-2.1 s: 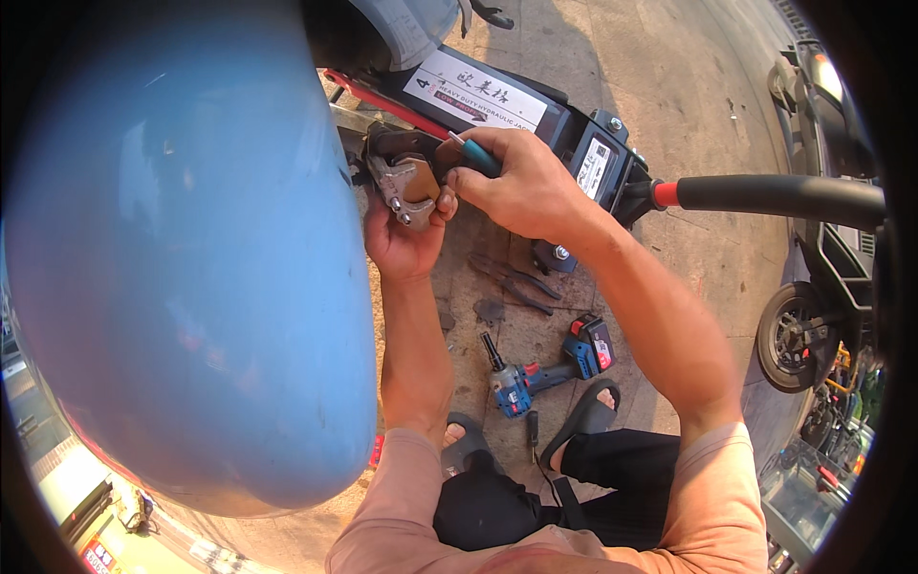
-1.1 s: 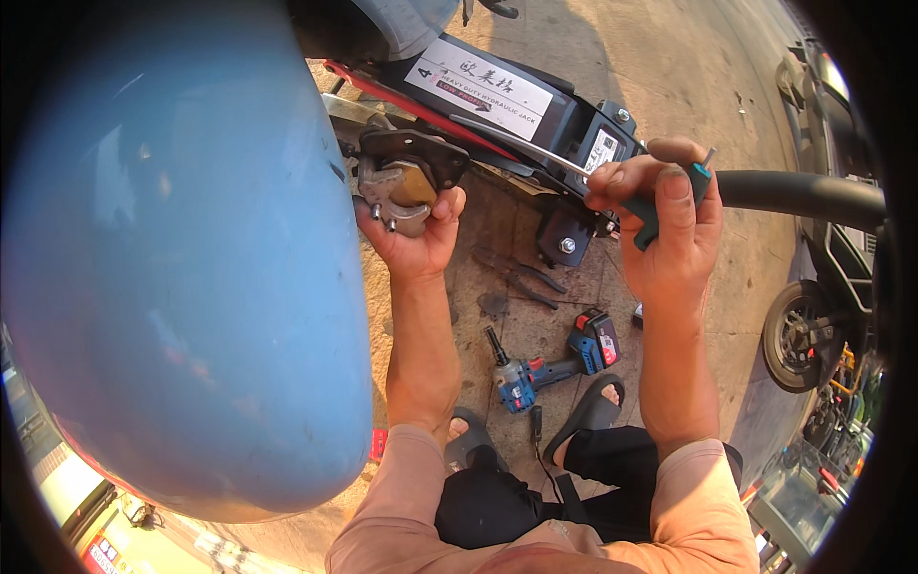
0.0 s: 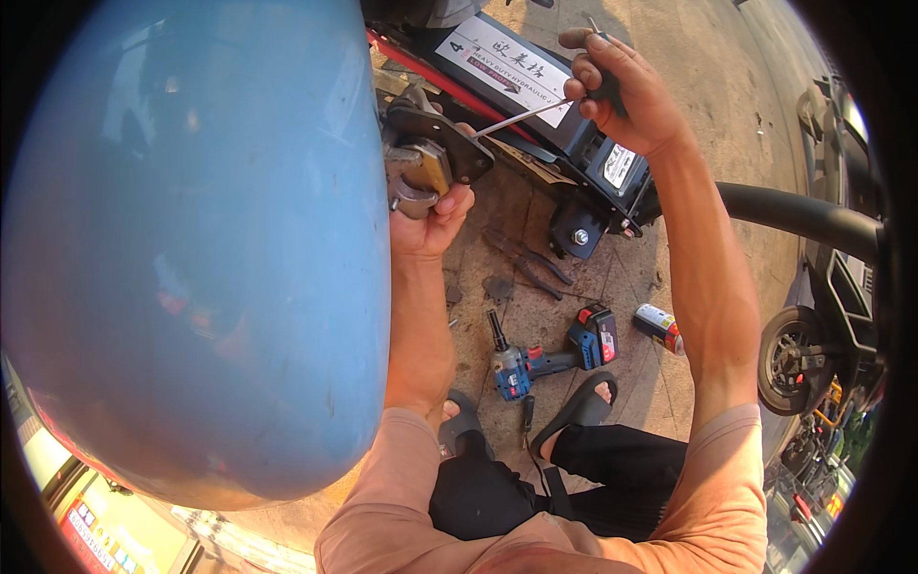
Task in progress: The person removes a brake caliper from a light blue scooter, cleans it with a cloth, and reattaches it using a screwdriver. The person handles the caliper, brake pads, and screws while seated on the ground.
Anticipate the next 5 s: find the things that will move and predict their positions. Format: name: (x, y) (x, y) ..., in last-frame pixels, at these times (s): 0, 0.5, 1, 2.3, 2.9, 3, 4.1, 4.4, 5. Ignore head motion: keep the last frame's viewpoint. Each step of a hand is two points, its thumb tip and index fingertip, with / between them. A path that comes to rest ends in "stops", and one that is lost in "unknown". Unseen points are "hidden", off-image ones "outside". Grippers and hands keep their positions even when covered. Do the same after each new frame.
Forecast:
metal brake caliper with pads: (427, 155) (432, 148) (437, 136) (446, 129) (436, 136) (435, 136) (435, 130) stops
teal T-handle hex screwdriver: (559, 103) (624, 132) (584, 198) (557, 187) (568, 175) (569, 176) (567, 171) (570, 171) (555, 202)
left hand: (357, 158)/(451, 120) (359, 153)/(420, 117) (362, 140)/(428, 113) (399, 134)/(437, 101) (392, 153)/(432, 112) (390, 153)/(430, 113) (434, 150)/(423, 112) (434, 157)/(431, 116) (401, 139)/(437, 110)
right hand: (599, 43)/(564, 44) (734, 107)/(690, 73) (648, 237)/(631, 207) (623, 203)/(602, 182) (655, 168)/(630, 159) (654, 166)/(629, 158) (641, 162)/(617, 155) (656, 157)/(629, 149) (612, 231)/(593, 215)

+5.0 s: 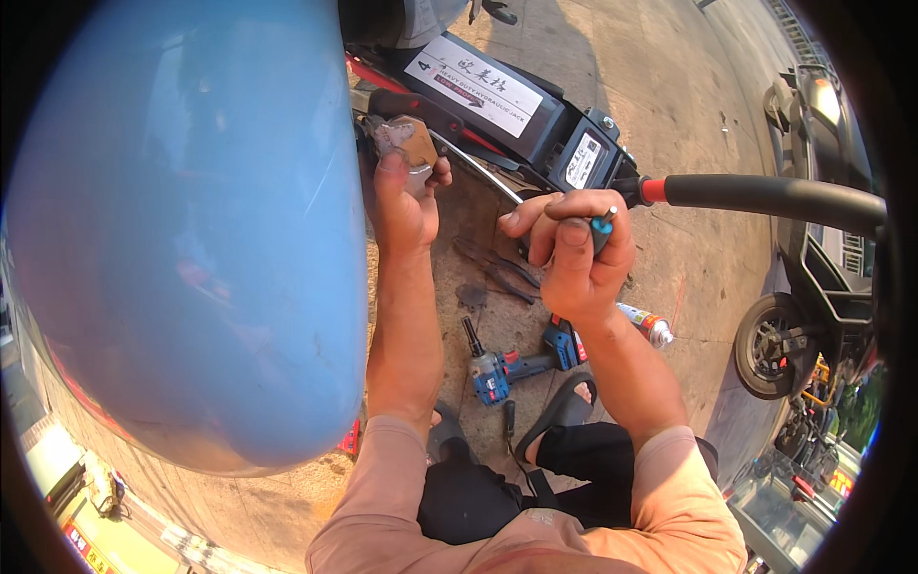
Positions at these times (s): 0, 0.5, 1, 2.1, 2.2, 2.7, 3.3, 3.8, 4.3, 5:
metal brake caliper with pads: (402, 141) (392, 123) (394, 124) (399, 131) (398, 130) (400, 128) (400, 132) (407, 134) (406, 126) (392, 122)
teal T-handle hex screwdriver: (514, 198) (504, 153) (505, 152) (522, 148) (523, 148) (522, 144) (516, 160) (524, 155) (450, 168) (444, 130)
left hand: (374, 152)/(407, 125) (430, 135)/(370, 112) (429, 141)/(368, 107) (412, 148)/(385, 109) (419, 150)/(389, 108) (422, 152)/(392, 111) (421, 159)/(376, 111) (390, 143)/(386, 115) (371, 142)/(381, 109) (392, 151)/(378, 104)
right hand: (568, 219)/(549, 207) (566, 139)/(544, 137) (571, 146)/(553, 138) (597, 128)/(574, 122) (596, 127)/(573, 122) (591, 119)/(570, 117) (588, 148)/(564, 143) (597, 140)/(571, 138) (431, 181)/(432, 149) (419, 144)/(445, 140)

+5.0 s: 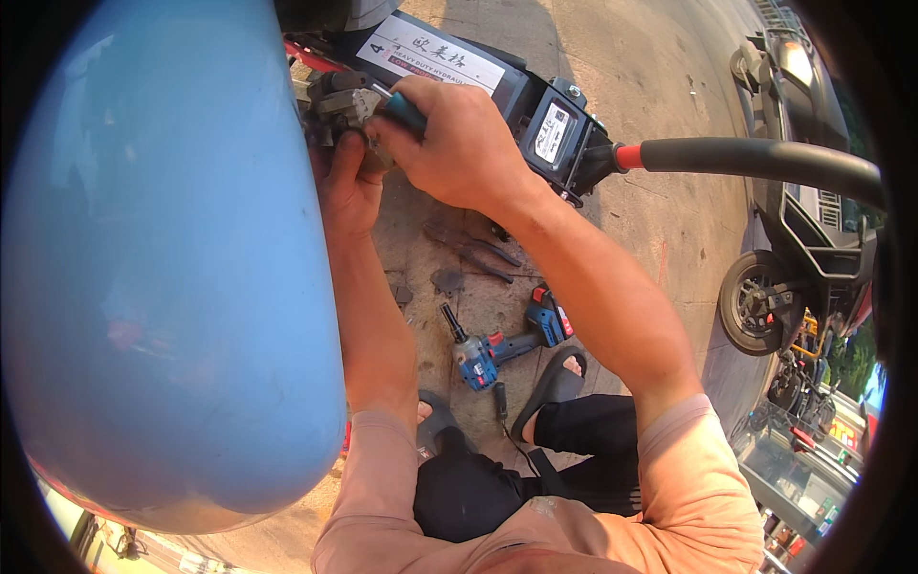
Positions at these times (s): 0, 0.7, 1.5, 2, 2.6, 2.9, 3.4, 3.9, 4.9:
metal brake caliper with pads: (346, 109) (338, 95) (343, 100) (362, 125) (346, 155) (333, 154) (330, 162) (329, 163) (362, 136)
teal T-handle hex screwdriver: (402, 112) (400, 96) (417, 102) (540, 97) (515, 123) (494, 128) (538, 158) (515, 145) (507, 146)
left hand: (348, 140)/(330, 92) (354, 120)/(331, 84) (354, 131)/(336, 85) (325, 159)/(353, 98) (301, 195)/(354, 95) (300, 192)/(365, 111) (300, 182)/(346, 122) (303, 185)/(356, 121) (295, 159)/(357, 109)
right hand: (376, 130)/(404, 122) (379, 113)/(398, 106) (389, 120)/(388, 115) (654, 97)/(592, 58) (633, 81)/(564, 59) (610, 56)/(527, 48) (661, 164)/(536, 106) (621, 134)/(517, 82) (490, 142)/(465, 121)

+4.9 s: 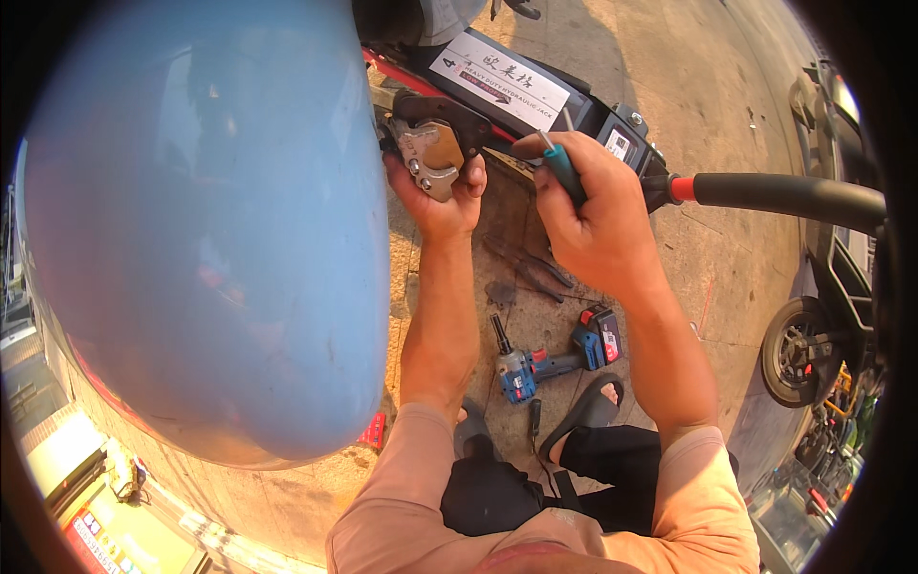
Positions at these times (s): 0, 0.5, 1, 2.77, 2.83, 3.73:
teal T-handle hex screwdriver: (562, 169) (554, 224) (506, 230) (553, 167) stops
left hand: (367, 160)/(428, 120) (361, 175)/(434, 125) (363, 171)/(432, 122) (418, 169)/(449, 123) (412, 172)/(449, 124) (425, 154)/(396, 118)
right hand: (548, 164)/(526, 142) (593, 321)/(565, 270) (487, 305)/(473, 283) (578, 184)/(548, 157) (580, 186)/(549, 158) (574, 193)/(542, 166)

